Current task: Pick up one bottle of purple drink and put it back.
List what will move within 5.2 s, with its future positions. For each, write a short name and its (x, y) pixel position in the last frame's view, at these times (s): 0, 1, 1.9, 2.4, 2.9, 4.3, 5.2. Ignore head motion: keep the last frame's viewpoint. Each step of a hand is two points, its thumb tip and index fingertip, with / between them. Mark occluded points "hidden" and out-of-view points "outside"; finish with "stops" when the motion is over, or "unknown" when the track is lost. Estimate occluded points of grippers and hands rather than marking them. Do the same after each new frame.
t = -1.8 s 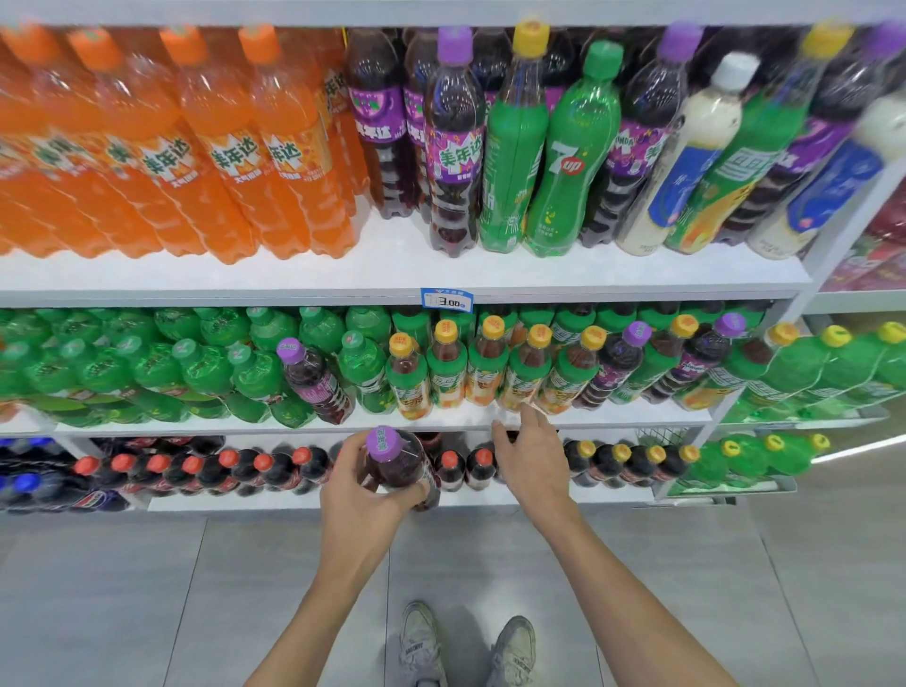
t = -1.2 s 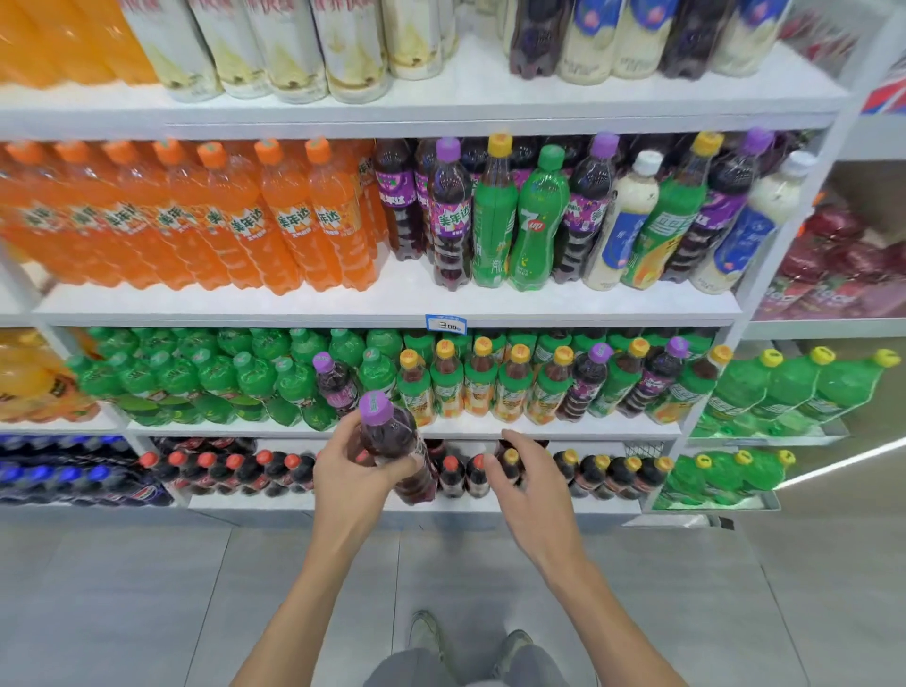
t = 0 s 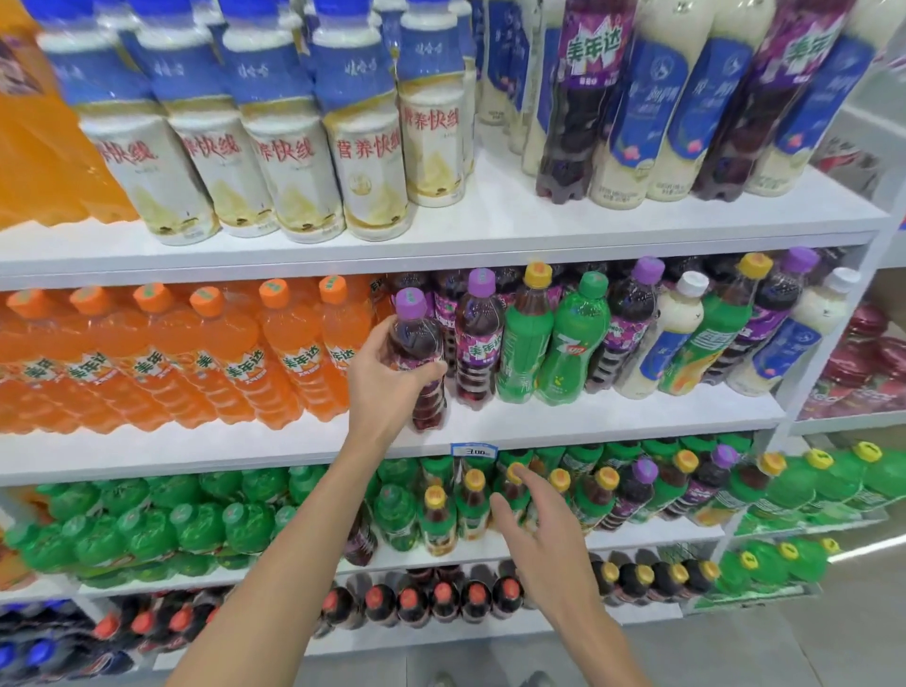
purple grape Mirinda bottle: (419, 361) (432, 340) stops
green tea bottle with yellow cap: (525, 337) (525, 337) (521, 330) (518, 345) (533, 366) (614, 467) (723, 504)
left hand: (448, 367)/(411, 319) (454, 361)/(422, 326) (448, 378)/(410, 342) (445, 394)/(410, 366) (438, 416)/(408, 388) (495, 377)/(473, 401) (650, 482)/(600, 451)
right hand: (498, 491)/(514, 455) (514, 484)/(521, 451) (509, 307)/(555, 269) (500, 348)/(528, 313) (504, 371)/(542, 346) (592, 479)/(617, 448) (728, 524)/(741, 482)

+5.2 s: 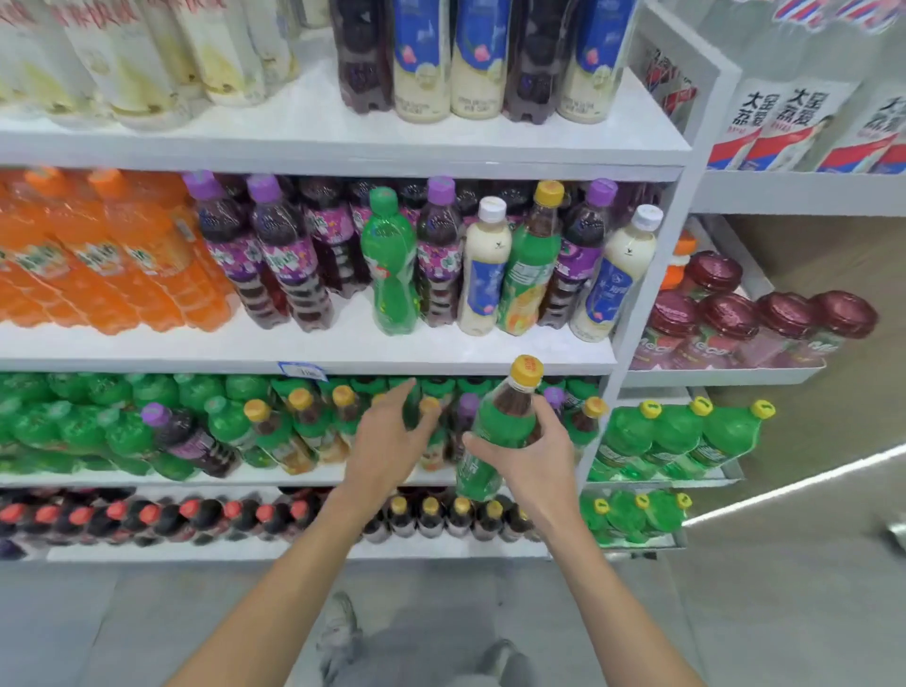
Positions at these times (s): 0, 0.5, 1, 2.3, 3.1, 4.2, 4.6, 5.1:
green tea bottle with yellow cap: (498, 429) (558, 457) (565, 457) (506, 473) (464, 449) (468, 431) stops
purple grape Mirinda bottle: (463, 422) (471, 422) (477, 421) (411, 468) (368, 492) (372, 506) (366, 509) (356, 505)
left hand: (439, 406)/(411, 378) (488, 428)/(459, 400) (497, 436)/(474, 410) (431, 476)/(404, 436) (384, 502)/(361, 458) (389, 521)/(369, 475) (381, 525)/(363, 485) (373, 522)/(353, 483)
right hand: (466, 439)/(498, 405) (524, 473)/(550, 438) (531, 472)/(556, 441) (476, 477)/(504, 450) (438, 451)/(471, 432) (446, 465)/(479, 443) (448, 464)/(484, 445) (447, 457)/(478, 445)

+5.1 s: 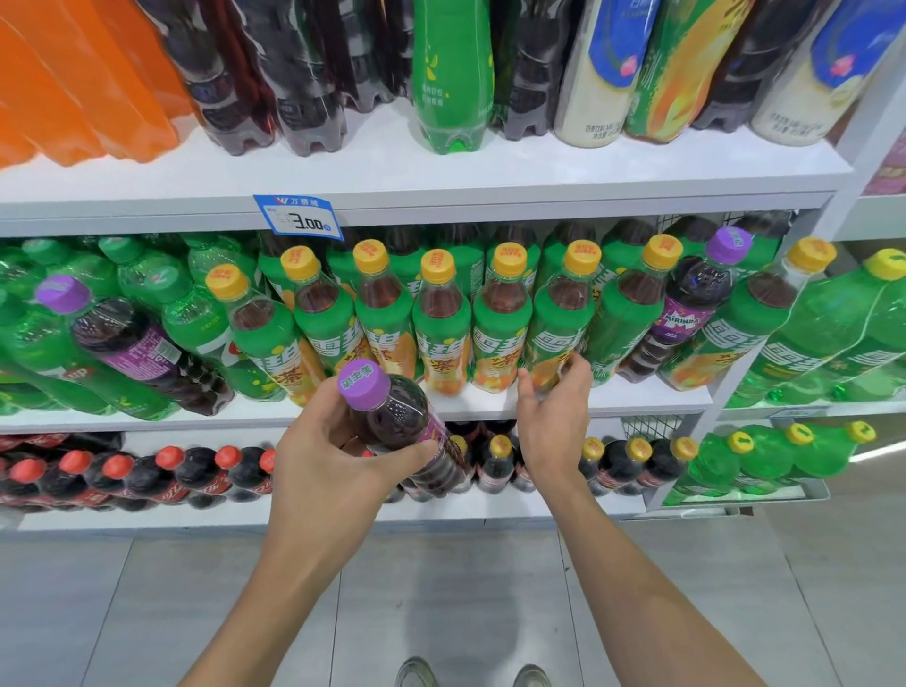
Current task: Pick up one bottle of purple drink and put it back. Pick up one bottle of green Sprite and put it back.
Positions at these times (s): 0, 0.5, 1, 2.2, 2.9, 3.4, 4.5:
purple grape Mirinda bottle: (403, 426) (371, 427) (266, 283) outside outside outside outside
green 7up bottle: (453, 54) (453, 54) (453, 54) (453, 54) (453, 54) (453, 54) outside
left hand: (434, 454)/(396, 389) (406, 461)/(361, 375) (300, 303)/(211, 123) outside outside outside outside
right hand: (526, 369)/(570, 353) (515, 393)/(556, 361) (425, 359)/(479, 283) (506, 107)/(551, 65) (467, 122)/(518, 79) (480, 171)/(531, 129) (505, 97)/(563, 50)

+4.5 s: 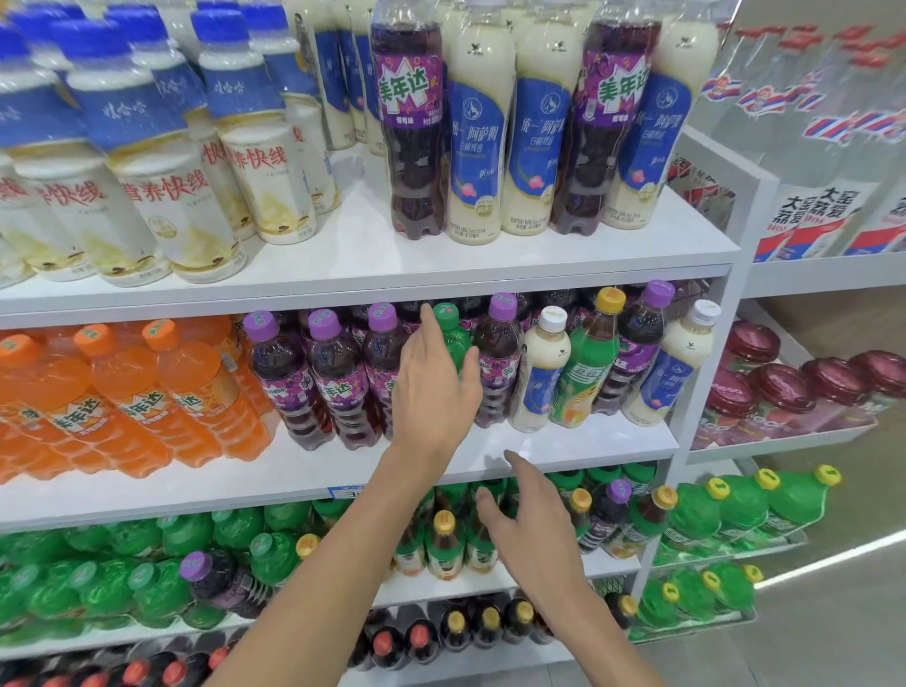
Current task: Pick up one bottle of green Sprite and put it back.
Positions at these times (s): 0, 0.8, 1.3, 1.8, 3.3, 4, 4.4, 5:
green 7up bottle: (452, 354) (464, 387) (455, 394) (452, 412) outside outside outside (107, 668)
purple grape Mirinda bottle: (229, 585) (229, 585) (229, 585) (229, 585) (229, 585) (226, 578) (237, 579) (267, 675)
left hand: (469, 344)/(420, 302) (494, 400)/(452, 359) (488, 408)/(455, 386) (489, 422)/(469, 404) outside outside outside/(4, 661) outside/(110, 642)
right hand: (484, 484)/(509, 440) (512, 496)/(539, 454) (521, 487)/(545, 445) (528, 493)/(551, 452) outside/(211, 633) (172, 616)/(214, 567) (184, 613)/(222, 583) outside/(247, 675)

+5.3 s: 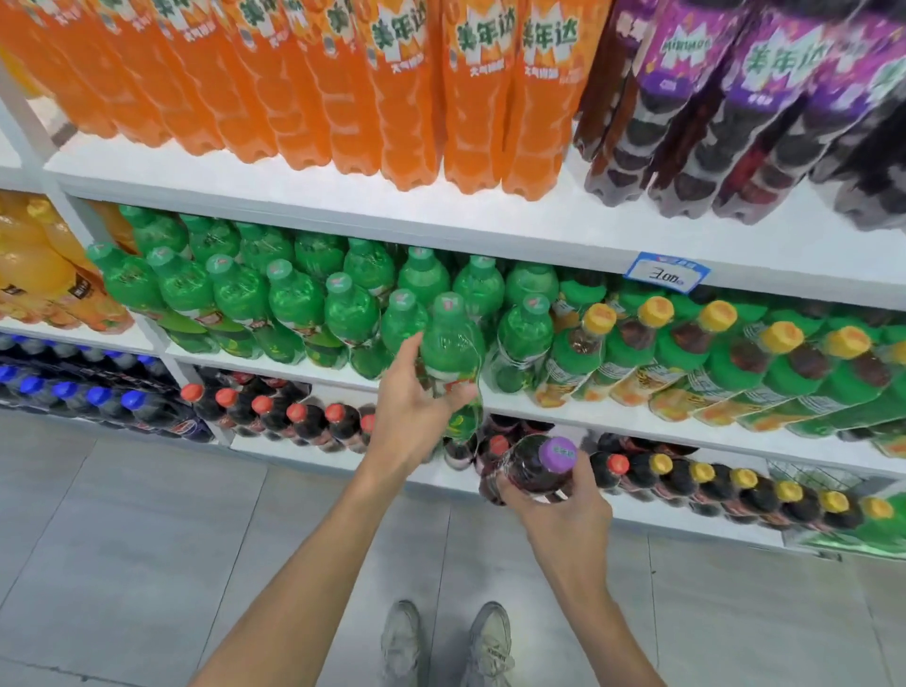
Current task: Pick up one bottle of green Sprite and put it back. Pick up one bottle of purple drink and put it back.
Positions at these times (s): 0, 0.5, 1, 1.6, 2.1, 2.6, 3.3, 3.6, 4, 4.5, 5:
green 7up bottle: (453, 363) (471, 360) (469, 351) stops
purple grape Mirinda bottle: (531, 466) (536, 468) (512, 519) (511, 526) (512, 527) (507, 517) (512, 523) (515, 526) (531, 525) (686, 669) outside
left hand: (477, 389)/(450, 340) (479, 383)/(460, 334) (484, 385)/(436, 366) (481, 382)/(457, 374) (434, 374)/(398, 372) (443, 382)/(404, 374) (478, 384)/(396, 359) (476, 394)/(399, 361) (475, 440)/(435, 401) (594, 519)/(575, 445) (900, 456)/(843, 378)
right hand: (498, 483)/(535, 453) (500, 485)/(534, 462) (477, 537)/(517, 504) (477, 544)/(518, 514) (475, 544)/(517, 515) (473, 533)/(513, 504) (477, 542)/(518, 511) (482, 545)/(520, 513) (497, 548)/(540, 512) (617, 680)/(716, 633) outside

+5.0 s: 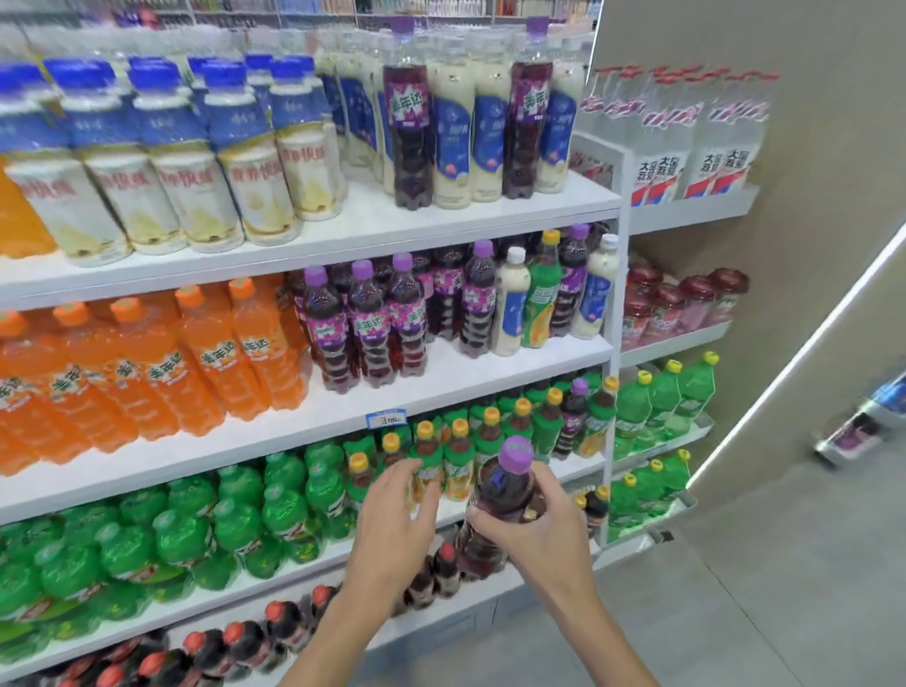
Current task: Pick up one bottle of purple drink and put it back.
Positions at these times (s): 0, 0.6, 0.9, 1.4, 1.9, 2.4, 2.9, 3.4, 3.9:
purple grape Mirinda bottle: (495, 507) (506, 359) (471, 321) (442, 297) stops
left hand: (434, 479)/(420, 453) (462, 377)/(443, 360) (434, 347)/(419, 332) (437, 332)/(419, 323) (439, 348)/(424, 337) (447, 354)/(430, 341) (503, 317)/(483, 299) (536, 273)/(505, 259) (534, 295)/(511, 267)
right hand: (468, 518)/(492, 480) (489, 365)/(503, 342) (453, 324)/(468, 306) (425, 297)/(454, 274) (438, 306)/(457, 295) (451, 324)/(460, 313) (525, 326)/(533, 315) (555, 291)/(562, 275) (560, 313)/(567, 296)

